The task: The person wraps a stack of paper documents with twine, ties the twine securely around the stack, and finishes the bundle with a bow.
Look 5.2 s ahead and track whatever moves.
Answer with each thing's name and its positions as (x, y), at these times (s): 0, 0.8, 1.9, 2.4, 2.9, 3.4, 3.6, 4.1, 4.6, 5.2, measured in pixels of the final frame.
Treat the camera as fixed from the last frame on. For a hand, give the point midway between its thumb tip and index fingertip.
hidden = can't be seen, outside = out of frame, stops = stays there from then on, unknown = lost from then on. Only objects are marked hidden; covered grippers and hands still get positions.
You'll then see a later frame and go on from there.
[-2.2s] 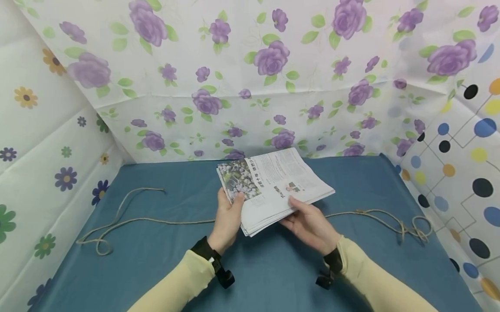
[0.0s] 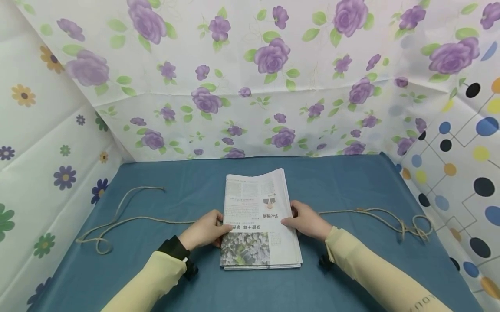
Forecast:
long beige twine: (191, 222) (191, 222) (191, 222) (220, 210) (223, 211) (228, 213) (223, 214) (235, 205) (248, 175) (270, 166)
left hand: (226, 225) (225, 214) (130, 195) (117, 208) (126, 197) (170, 178) (192, 176) (235, 182) (217, 189) (194, 191)
right hand: (279, 212) (281, 207) (240, 233) (230, 241) (240, 235) (266, 203) (270, 194) (246, 190) (275, 166) (354, 143)

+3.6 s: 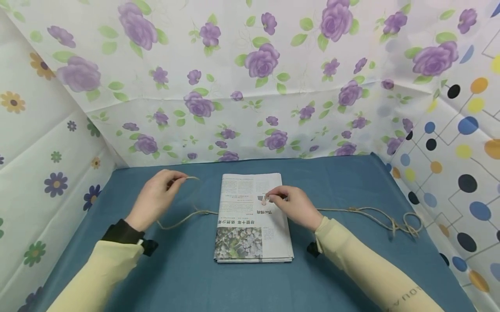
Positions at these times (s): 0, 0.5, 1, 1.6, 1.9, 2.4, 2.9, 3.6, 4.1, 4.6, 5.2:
stack of folded newspapers: (252, 217) (252, 217) (252, 217) (252, 217) (252, 217) (252, 217) (252, 217) (252, 217) (252, 217) (254, 216) (237, 218)
long beige twine: (211, 212) (227, 206) (239, 176) (261, 167) (270, 173) (271, 186) (251, 182) (256, 182) (273, 175) (279, 192) (273, 197)
left hand: (185, 179) (228, 184) (210, 192) (188, 195) (188, 192) (210, 181) (232, 183) (237, 182) (236, 198) (237, 216) (219, 216)
right hand: (264, 196) (240, 192) (267, 167) (343, 144) (362, 153) (330, 168) (259, 182) (265, 187) (307, 158) (321, 168) (316, 183)

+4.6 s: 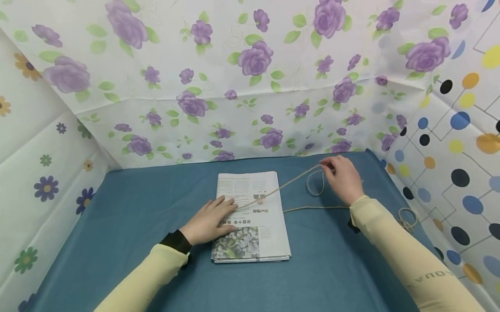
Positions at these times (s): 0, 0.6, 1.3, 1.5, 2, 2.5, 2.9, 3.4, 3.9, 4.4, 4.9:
stack of folded newspapers: (250, 216) (234, 218) stops
long beige twine: (275, 191) (269, 196) (271, 199) (272, 199) (273, 204) (273, 204) (273, 204) (272, 205) (272, 205) (276, 204) (285, 203)
left hand: (234, 216) (215, 217) (223, 216) (226, 214) (234, 209) (258, 222) (291, 250) (302, 253) (294, 243) (278, 223) (274, 196)
right hand: (316, 166) (312, 181) (319, 178) (317, 179) (330, 175) (358, 182) (381, 200) (371, 213) (367, 207) (362, 190) (304, 187)

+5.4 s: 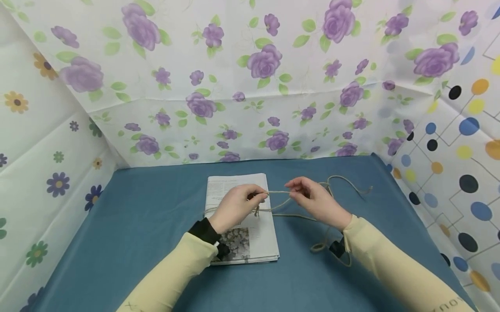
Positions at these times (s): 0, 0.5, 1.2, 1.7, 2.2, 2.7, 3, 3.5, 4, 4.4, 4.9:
long beige twine: (277, 205) (271, 208) (270, 210) (271, 210) (270, 212) (259, 208) (259, 209) (268, 209) (270, 210) (263, 211) (248, 213)
left hand: (264, 195) (247, 191) (235, 191) (228, 205) (229, 203) (227, 200) (231, 204) (237, 219) (230, 209) (199, 200) (155, 205)
right hand: (285, 190) (281, 190) (286, 180) (288, 175) (286, 179) (269, 195) (264, 198) (300, 183) (312, 207) stops

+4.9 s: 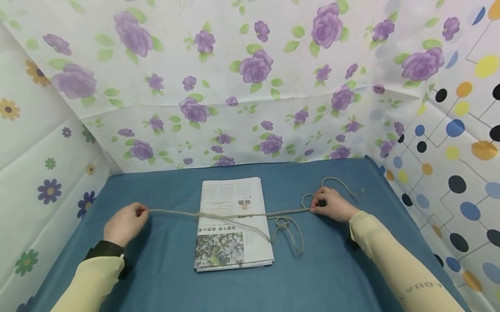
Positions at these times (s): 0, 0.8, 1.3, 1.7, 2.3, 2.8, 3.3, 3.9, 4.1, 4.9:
left hand: (149, 210) (174, 208) (197, 216) (181, 213) (150, 210) (141, 214) (191, 211) (194, 215) (188, 212) (157, 210)
right hand: (307, 209) (306, 209) (288, 213) (291, 214) (296, 214) (296, 213) (272, 211) (268, 217) (270, 216) (281, 211)

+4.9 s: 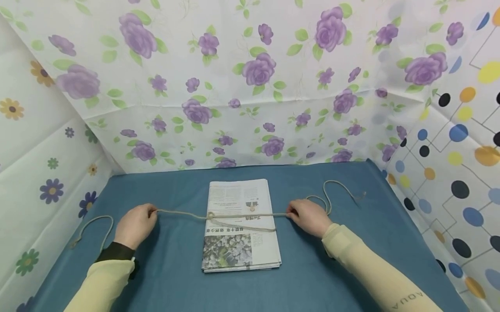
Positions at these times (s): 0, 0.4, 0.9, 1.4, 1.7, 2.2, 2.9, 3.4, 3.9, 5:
left hand: (158, 211) (156, 213) (206, 216) (190, 214) (181, 216) (179, 216) (189, 224) (194, 222) (206, 218) (192, 231)
right hand: (282, 214) (282, 214) (270, 216) (279, 213) (283, 212) (286, 213) (278, 221) (275, 214) (278, 208) (280, 204)

